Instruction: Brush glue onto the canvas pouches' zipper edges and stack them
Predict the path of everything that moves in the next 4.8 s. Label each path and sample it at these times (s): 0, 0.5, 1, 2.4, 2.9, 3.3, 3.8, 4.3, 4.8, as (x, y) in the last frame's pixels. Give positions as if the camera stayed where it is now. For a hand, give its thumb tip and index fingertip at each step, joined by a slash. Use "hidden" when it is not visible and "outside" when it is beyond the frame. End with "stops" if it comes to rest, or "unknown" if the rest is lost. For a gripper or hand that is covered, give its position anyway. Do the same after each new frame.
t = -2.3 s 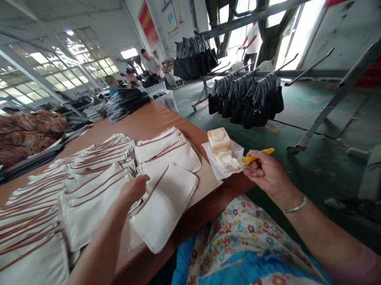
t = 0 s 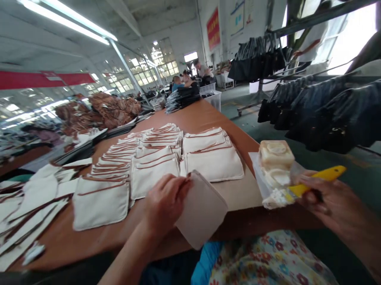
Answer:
yellow-handled glue brush: (304, 188) (309, 202) (328, 205) (343, 196) (331, 198) (335, 188) (300, 179) (300, 181) (295, 181)
white canvas pouch with brown zipper: (196, 210) (160, 181) (157, 183) stops
white canvas pouch with brown zipper: (215, 164) (215, 164) (218, 162) (229, 203) (228, 199) (228, 200) (231, 205) (237, 212) (238, 211)
left hand: (190, 185)/(190, 185) (181, 155)/(178, 153) (229, 149)/(226, 149) (220, 192)/(217, 193) (242, 185)/(240, 184) (244, 185)/(242, 183) (248, 193)/(252, 191) (254, 196)/(252, 196) (252, 203)/(253, 203)
right hand: (300, 180)/(306, 185) (308, 190)/(313, 203) (333, 194)/(329, 203) (341, 184)/(345, 192) (334, 186)/(343, 199) (332, 180)/(337, 188) (300, 173)/(297, 180) (293, 176)/(292, 182) (294, 176)/(293, 183)

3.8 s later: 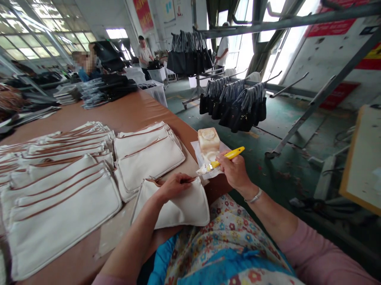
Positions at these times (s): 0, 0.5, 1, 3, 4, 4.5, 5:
yellow-handled glue brush: (220, 162) (219, 164) (217, 164) (262, 155) (250, 165) (220, 162) (213, 163)
white canvas pouch with brown zipper: (176, 204) (180, 210) (179, 209) (163, 210) (167, 212) (171, 212) (173, 214)
left hand: (190, 185)/(194, 182) (192, 187)/(193, 187) (191, 195)/(193, 194) unknown
right hand: (219, 156)/(219, 162) (215, 161)/(215, 166) (216, 160)/(217, 166) (265, 150)/(266, 154) (252, 158)/(253, 162) (219, 157)/(222, 160) (209, 160)/(210, 165)

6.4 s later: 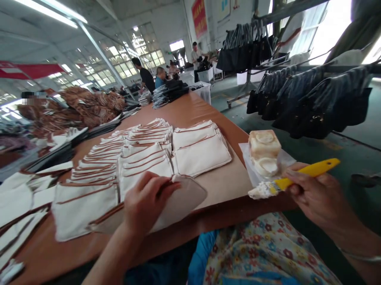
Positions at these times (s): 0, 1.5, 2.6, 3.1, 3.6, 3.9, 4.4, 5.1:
yellow-handled glue brush: (292, 180) (291, 167) (300, 162) (299, 168) (313, 178) outside (347, 179) (341, 181)
white canvas pouch with brown zipper: (166, 206) (152, 185) stops
white canvas pouch with brown zipper: (202, 154) (211, 154) (234, 186) (227, 181) (225, 179) (261, 179) (211, 204) (217, 207)
left hand: (178, 184)/(172, 181) (215, 141)/(214, 141) (234, 173)/(237, 169) (233, 185)/(238, 185) (233, 177)/(237, 175) (220, 135)/(228, 154) (203, 173)/(200, 174) (211, 199)/(212, 203)
right hand: (287, 172)/(289, 173) (289, 167)/(283, 166) (297, 156)/(293, 159) (300, 159)/(298, 166) (306, 168)/(307, 174) outside (358, 167)/(361, 175) (344, 171)/(348, 180)

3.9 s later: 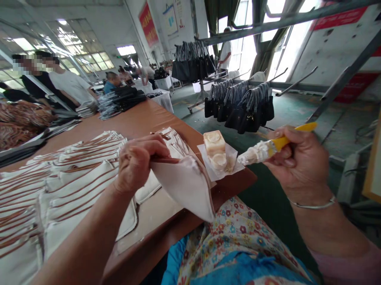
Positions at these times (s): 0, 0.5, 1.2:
yellow-handled glue brush: (277, 144) (251, 163) (249, 165)
white canvas pouch with brown zipper: (182, 182) (176, 216) (177, 217)
left hand: (143, 151)/(168, 164) (165, 185)/(163, 187) (170, 211)/(171, 215)
right hand: (281, 133)/(280, 140) (254, 154)/(257, 158) (249, 158)/(252, 164)

